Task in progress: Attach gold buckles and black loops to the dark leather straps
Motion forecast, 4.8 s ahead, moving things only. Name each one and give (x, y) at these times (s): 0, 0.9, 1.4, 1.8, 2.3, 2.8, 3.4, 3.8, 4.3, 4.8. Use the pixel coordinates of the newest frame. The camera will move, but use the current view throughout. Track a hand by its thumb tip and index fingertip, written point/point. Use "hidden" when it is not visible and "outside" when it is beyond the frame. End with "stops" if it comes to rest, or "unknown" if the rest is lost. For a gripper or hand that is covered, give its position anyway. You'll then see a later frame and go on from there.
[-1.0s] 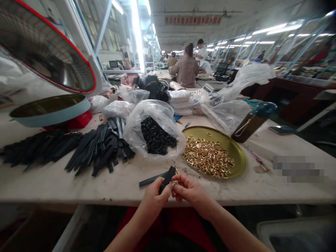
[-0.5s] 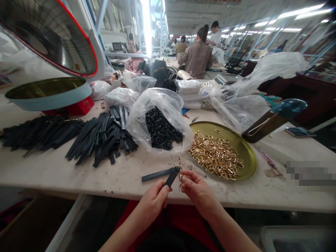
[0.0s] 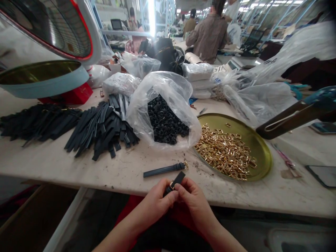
dark leather strap: (175, 183) (176, 197) (171, 185) (163, 163) (173, 171) (170, 202) (169, 196) (171, 191) (175, 196) (178, 209)
gold buckle: (172, 185) (169, 192) (166, 182) (167, 185) (169, 189) (171, 194) (176, 192) (186, 183) (187, 191) (190, 200)
small black loop: hidden hidden hidden hidden (178, 166) (177, 197) hidden hidden hidden hidden
left hand: (178, 191)/(174, 194) (177, 202)/(172, 209) (173, 190)/(169, 183) (166, 166)/(167, 172) (174, 171)/(175, 180) (170, 204)/(174, 187) (172, 196)/(168, 192) (174, 196)/(172, 193) (180, 203)/(181, 198) (179, 214)/(178, 227)
right hand: (176, 186)/(174, 185) (176, 199)/(177, 203) (179, 174)/(177, 184) (180, 136)/(180, 139) (180, 165)/(182, 170) (180, 197)/(177, 191) (176, 197)/(174, 198) (178, 183)/(183, 185) (180, 192)/(179, 191) (185, 208)/(181, 204)

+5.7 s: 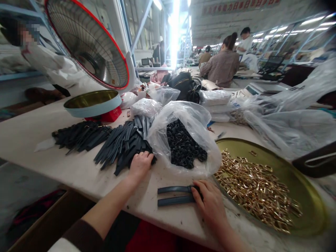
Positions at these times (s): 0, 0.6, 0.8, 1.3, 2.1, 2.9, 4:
dark leather strap: hidden (173, 225) (182, 232) (185, 233) (200, 242) (198, 201) (198, 239)
gold buckle: (208, 212) (205, 197) stops
small black loop: hidden hidden hidden (202, 173) (206, 240) hidden hidden
left hand: (149, 160)/(154, 157) (181, 195)/(183, 185) (185, 211)/(185, 192) (193, 224)/(196, 212) (196, 243)/outside (198, 205)/(196, 213) (197, 246)/outside
right hand: (194, 189)/(193, 184) (202, 157)/(196, 151) (198, 155)/(193, 153) (202, 174)/(201, 171) (207, 247)/(204, 233) (234, 169)/(234, 171) (209, 236)/(204, 222)

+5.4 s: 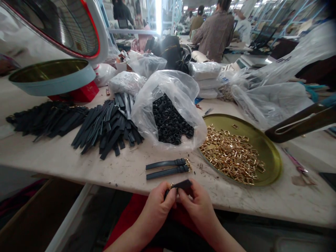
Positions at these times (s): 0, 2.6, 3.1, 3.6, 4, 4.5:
dark leather strap: (180, 186) hidden hidden (177, 233) (179, 237) (180, 233)
gold buckle: (171, 187) hidden hidden hidden (197, 229) hidden

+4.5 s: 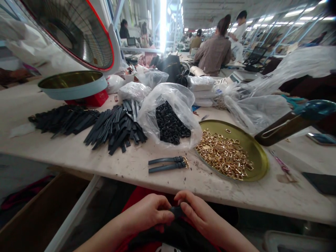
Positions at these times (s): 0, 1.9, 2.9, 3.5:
dark leather strap: (176, 211) (168, 165) hidden hidden
dark leather strap: hidden hidden (166, 162) (159, 165)
left hand: (173, 218)/(173, 220) (171, 170)/(171, 173) (167, 168)/(169, 168) (162, 162)/(166, 152)
right hand: (181, 205)/(175, 204) (171, 162)/(166, 162) (159, 174)/(151, 177) (176, 134)/(176, 135)

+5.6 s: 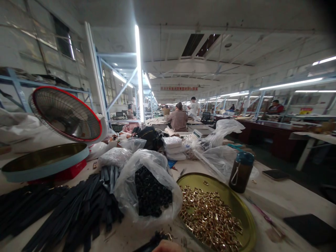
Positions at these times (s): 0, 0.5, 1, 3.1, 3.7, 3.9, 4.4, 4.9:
dark leather strap: hidden hidden (150, 250) outside outside outside outside (149, 244)

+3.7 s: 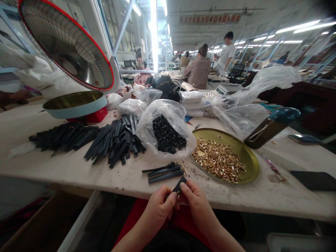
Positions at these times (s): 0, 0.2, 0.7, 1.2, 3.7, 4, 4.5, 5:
dark leather strap: (178, 187) (180, 187) (178, 184) (167, 164) (174, 194) (179, 202) (171, 204) (176, 197)
gold buckle: (176, 192) (174, 190) (171, 184) hidden (170, 193) (173, 199) (181, 200) hidden
left hand: (179, 192)/(175, 200) (177, 190)/(174, 199) (175, 186)/(168, 191) (169, 163)/(167, 171) unknown
right hand: (181, 184)/(178, 190) (180, 187)/(179, 192) (173, 187)/(177, 190) (180, 145)/(179, 146) (179, 193)/(179, 192) (190, 191)/(185, 201) (180, 206)/(182, 206) (179, 197)/(177, 196)

